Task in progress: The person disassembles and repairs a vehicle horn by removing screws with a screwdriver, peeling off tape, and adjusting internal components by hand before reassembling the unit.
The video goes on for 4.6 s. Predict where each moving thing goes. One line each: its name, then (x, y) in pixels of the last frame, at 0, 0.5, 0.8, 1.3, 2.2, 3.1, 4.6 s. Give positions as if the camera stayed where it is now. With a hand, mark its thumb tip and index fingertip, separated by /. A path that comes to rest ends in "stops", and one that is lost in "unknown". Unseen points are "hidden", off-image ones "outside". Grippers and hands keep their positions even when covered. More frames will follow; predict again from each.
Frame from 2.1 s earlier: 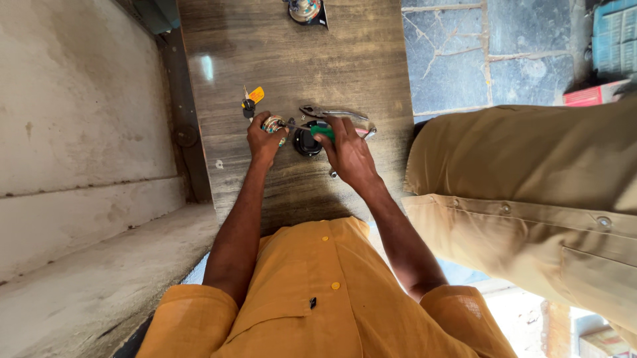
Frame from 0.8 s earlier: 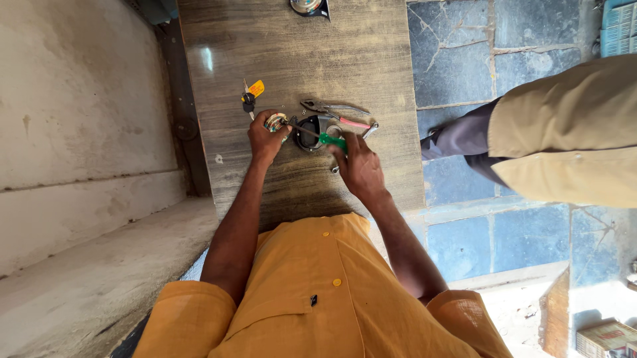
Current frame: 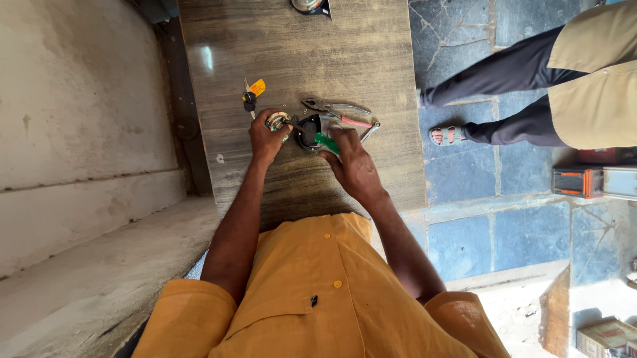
multicolored round horn body with brass interior: (278, 122) (280, 121) (284, 122) (283, 116) (283, 124) (289, 129) (288, 110)
green-handled screwdriver: (317, 137) (320, 135) (325, 143) (323, 152) (321, 157) (320, 167) (316, 144)
left hand: (291, 126)/(281, 113) (294, 128)/(282, 111) (298, 132)/(280, 108) (290, 129)/(279, 105) (285, 135)/(279, 106) (288, 139)/(288, 111) (283, 123)/(285, 95)
right hand: (328, 149)/(328, 133) (327, 149)/(329, 137) (334, 153)/(335, 142) (332, 166)/(331, 153) (333, 169)/(331, 157) (323, 177)/(321, 164) (334, 166)/(313, 141)

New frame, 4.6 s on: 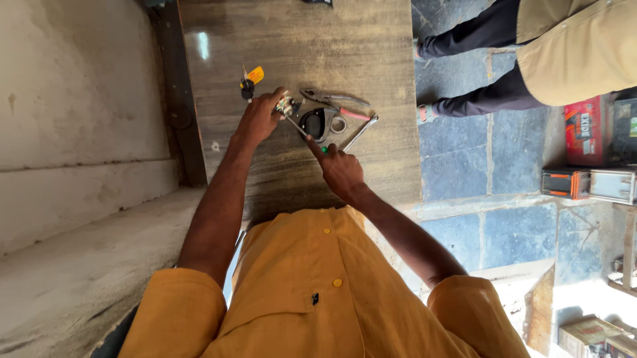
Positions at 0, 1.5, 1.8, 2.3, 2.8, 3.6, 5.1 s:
multicolored round horn body with brass interior: (285, 105) (284, 94) (285, 90) (280, 100) (277, 106) (278, 107) (278, 111)
green-handled screwdriver: (312, 140) (311, 134) (312, 138) (310, 150) (305, 149) stops
left hand: (280, 118)/(283, 90) (283, 103)/(289, 74) (279, 100)/(286, 72) (273, 109)/(281, 84) (272, 117)/(278, 89) (273, 119)/(278, 91) (274, 123)/(276, 101)
right hand: (329, 163)/(309, 137) (317, 147)/(311, 125) (308, 145)/(306, 129) (306, 151)/(301, 136) (306, 157)/(303, 138) (308, 158)/(307, 145) (310, 169)/(308, 147)

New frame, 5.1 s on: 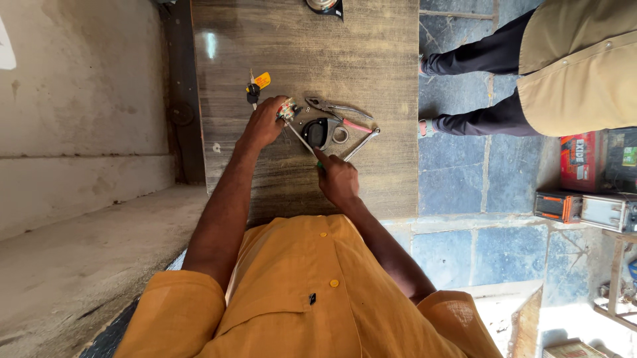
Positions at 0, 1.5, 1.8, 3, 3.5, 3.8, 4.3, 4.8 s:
multicolored round horn body with brass interior: (287, 109) (287, 107) (288, 106) (281, 107) (280, 115) (289, 122) (302, 117) (308, 116)
left hand: (281, 121)/(285, 99) (287, 123)/(288, 97) (284, 117)/(282, 95) (280, 118)/(275, 104) (290, 124)/(277, 112) (294, 132)/(292, 128) (301, 131)/(291, 90) (303, 128)/(292, 84)
right hand: (316, 169)/(315, 147) (320, 162)/(317, 146) (321, 159)/(314, 153) (326, 171)/(329, 156) (309, 160)/(316, 145) (316, 123)/(312, 128) (325, 123)/(322, 109) (339, 123)/(334, 106)

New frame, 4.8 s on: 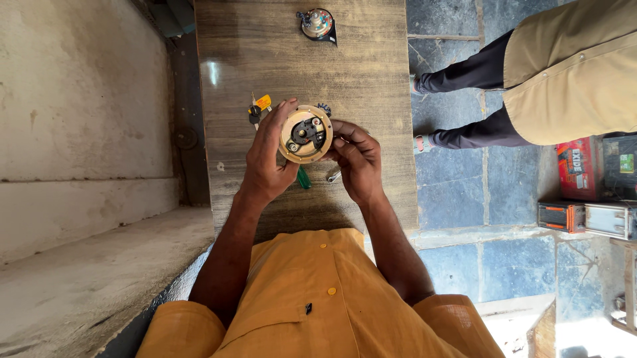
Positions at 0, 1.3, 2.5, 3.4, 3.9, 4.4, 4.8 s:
multicolored round horn body with brass interior: (305, 134) (302, 137) (289, 136) (300, 145) (290, 146) (290, 147) (285, 147)
left hand: (301, 146)/(288, 106) (266, 123)/(299, 106) (258, 121)/(288, 112) (259, 131)/(297, 123) (255, 128)/(285, 127) (267, 115)/(286, 132) (268, 116)/(287, 131)
right hand: (334, 140)/(329, 124) (325, 142)/(323, 131) (319, 145)/(326, 134) (320, 152)/(325, 139) (311, 156)/(312, 149) (312, 162)/(306, 173) (309, 153)/(303, 171)

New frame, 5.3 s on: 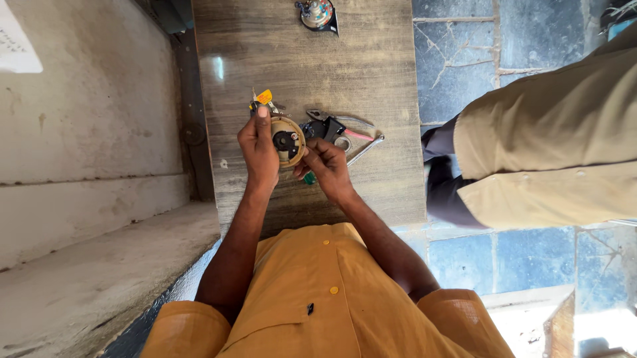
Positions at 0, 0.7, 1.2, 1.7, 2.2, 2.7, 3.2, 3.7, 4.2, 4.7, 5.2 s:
multicolored round horn body with brass interior: (286, 141) (288, 144) (255, 140) (287, 144) (324, 153) (295, 139) (266, 145) (279, 147) (279, 145) (281, 148) (270, 159)
green-handled screwdriver: (309, 177) (309, 177) (309, 177) (309, 177) (309, 177) (309, 177) (309, 177) (293, 151) (325, 150) (309, 161) (304, 138)
black plastic horn housing: (322, 130) (322, 130) (322, 130) (322, 130) (315, 133) (308, 136) (301, 138) (314, 134) stops
left hand: (261, 113)/(279, 130) (263, 116)/(279, 131) (234, 124)/(249, 131) (266, 126)/(281, 127) (310, 168)/(300, 139) (262, 133)/(282, 124) (242, 130)/(266, 131) (268, 137)/(274, 140) (259, 134)/(249, 127) (285, 142)/(274, 129) (269, 156)/(256, 141)
right hand: (305, 150)/(298, 155) (315, 151)/(314, 158) (310, 153)/(312, 156) (298, 146)/(297, 135) (320, 145)/(310, 138) (311, 132)/(307, 120) (306, 126)/(306, 121) (311, 167)/(313, 157) (326, 166)/(330, 171) (320, 176)/(328, 165) (316, 160)/(316, 146)

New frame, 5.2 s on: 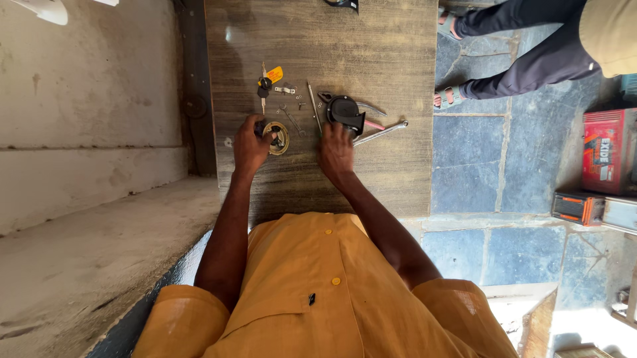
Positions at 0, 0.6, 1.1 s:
green-handled screwdriver: (317, 119) (323, 123) (335, 141)
black plastic horn housing: (344, 114) (344, 114) (361, 115)
left hand: (275, 135)/(262, 118) (279, 118)/(266, 104) (355, 120)/(341, 90)
right hand: (322, 144)/(323, 129) (315, 153)/(311, 138) (324, 161)/(328, 151)

